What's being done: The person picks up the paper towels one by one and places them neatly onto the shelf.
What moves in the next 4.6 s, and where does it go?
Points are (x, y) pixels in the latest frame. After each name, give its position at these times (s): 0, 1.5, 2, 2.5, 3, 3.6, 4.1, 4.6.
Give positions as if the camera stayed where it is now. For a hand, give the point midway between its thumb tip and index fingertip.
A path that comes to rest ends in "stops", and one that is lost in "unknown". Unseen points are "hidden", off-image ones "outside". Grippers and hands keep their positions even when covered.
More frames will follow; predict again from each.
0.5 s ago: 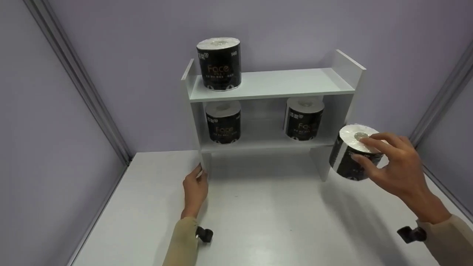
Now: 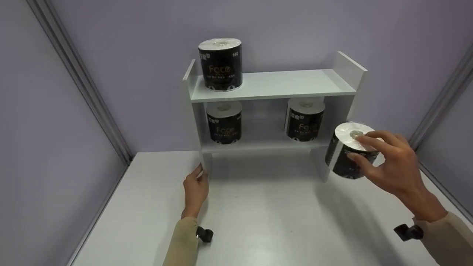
paper towel roll in black wrapper: (352, 150) (345, 147) (344, 145) (345, 142) (343, 140) (343, 138) (342, 135) (341, 134)
right hand: (354, 148) (347, 144) (347, 141) (348, 138) (345, 136) (345, 133) (344, 130) (343, 129)

